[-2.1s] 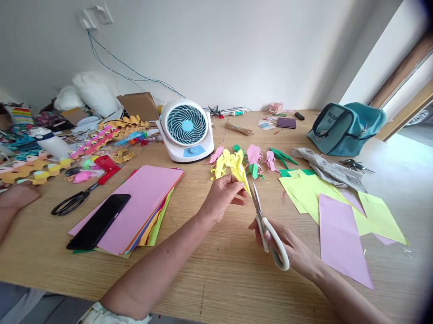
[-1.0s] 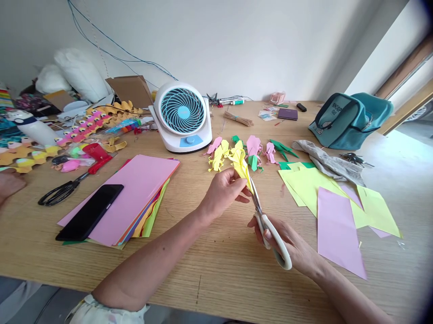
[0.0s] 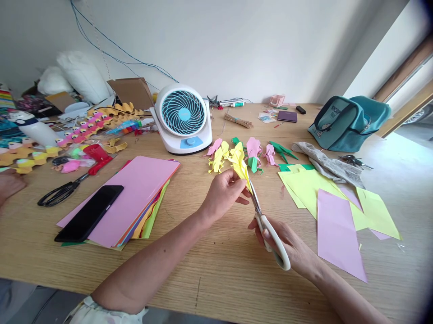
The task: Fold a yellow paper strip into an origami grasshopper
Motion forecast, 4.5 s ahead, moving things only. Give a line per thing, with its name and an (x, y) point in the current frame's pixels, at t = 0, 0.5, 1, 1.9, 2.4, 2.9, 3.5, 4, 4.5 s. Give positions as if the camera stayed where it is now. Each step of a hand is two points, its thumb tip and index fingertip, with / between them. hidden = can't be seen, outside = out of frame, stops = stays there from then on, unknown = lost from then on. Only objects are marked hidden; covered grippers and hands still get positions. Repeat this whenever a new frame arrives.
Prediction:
right hand: (257, 229)/(252, 234) (258, 229)/(251, 233) (258, 228)/(253, 236) (258, 228)/(253, 237) (258, 229)/(253, 236) (258, 229)/(253, 237) (258, 228)/(258, 239) (259, 227)/(259, 240) (259, 227)/(260, 241)

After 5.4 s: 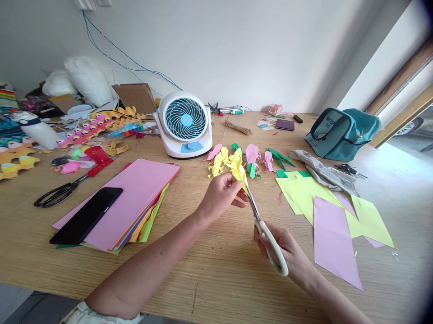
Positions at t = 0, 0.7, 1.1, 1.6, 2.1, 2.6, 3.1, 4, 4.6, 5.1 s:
yellow folded paper grasshopper: (238, 171) (239, 172) (239, 170) (241, 172) (242, 173) (243, 171) (243, 173) stops

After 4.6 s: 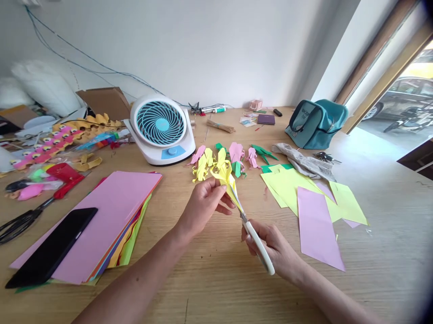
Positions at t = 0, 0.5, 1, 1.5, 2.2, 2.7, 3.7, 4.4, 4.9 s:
right hand: (242, 234)/(252, 247) (242, 236)/(251, 246) (242, 238)/(248, 245) (242, 239)/(248, 245) (237, 235)/(250, 237) unknown

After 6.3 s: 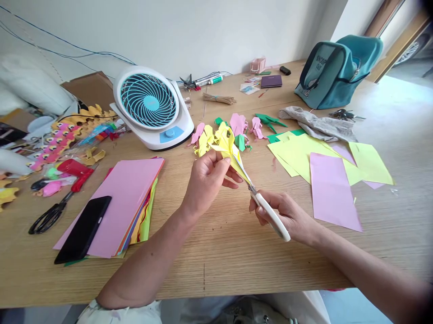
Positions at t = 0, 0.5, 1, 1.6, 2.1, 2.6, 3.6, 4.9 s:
white-handled scissors: (257, 196) (257, 195) (258, 196) (258, 196) (257, 197) (258, 197) (259, 198) (270, 176)
right hand: (252, 208)/(254, 216) (252, 209)/(254, 215) (252, 209)/(255, 215) (252, 210)/(256, 217) (252, 212)/(256, 217) (252, 212)/(256, 217) (252, 212)/(257, 217) (273, 183)/(281, 183)

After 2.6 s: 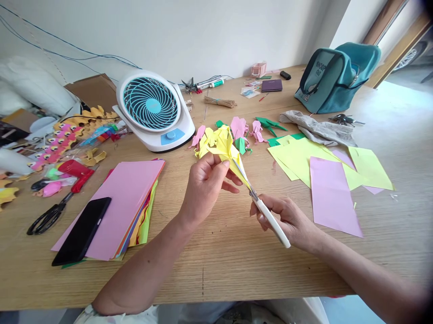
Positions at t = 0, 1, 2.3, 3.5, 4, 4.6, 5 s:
yellow folded paper grasshopper: (227, 153) (226, 153) (228, 156) (269, 178) (262, 179) stops
white-handled scissors: (258, 201) (259, 202) (270, 180) stops
left hand: (231, 162)/(233, 167) (231, 162)/(232, 167) (233, 161)/(228, 163) (264, 184)/(260, 189) (262, 189)/(258, 191) stops
right hand: (252, 216)/(256, 221) (252, 216)/(257, 221) (273, 186)/(281, 187) (269, 184)/(273, 191) (263, 191)/(266, 190) stops

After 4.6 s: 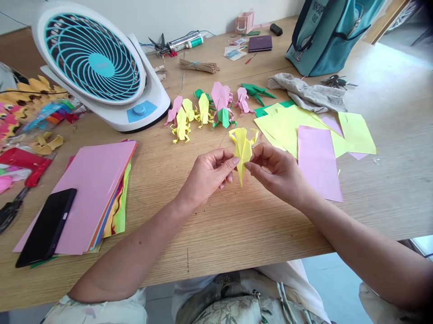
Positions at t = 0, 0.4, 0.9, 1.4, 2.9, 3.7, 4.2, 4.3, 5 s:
yellow folded paper grasshopper: (242, 151) (242, 153) (242, 153) (241, 151) (246, 159) (235, 161) (234, 160) (234, 160) (232, 157)
left hand: (244, 160)/(240, 165) (245, 160)/(240, 168) (246, 161)/(241, 167) (243, 159)/(240, 166) (252, 173)/(251, 174) (243, 158)/(240, 158) (245, 159)/(240, 159) stops
right hand: (243, 166)/(250, 167) (245, 166)/(248, 166) (246, 164)/(249, 165) (246, 165)/(250, 166) (249, 161)/(243, 163) (247, 160)/(250, 160) (249, 171)/(240, 169) (249, 172)/(240, 169) (249, 170)/(244, 168)

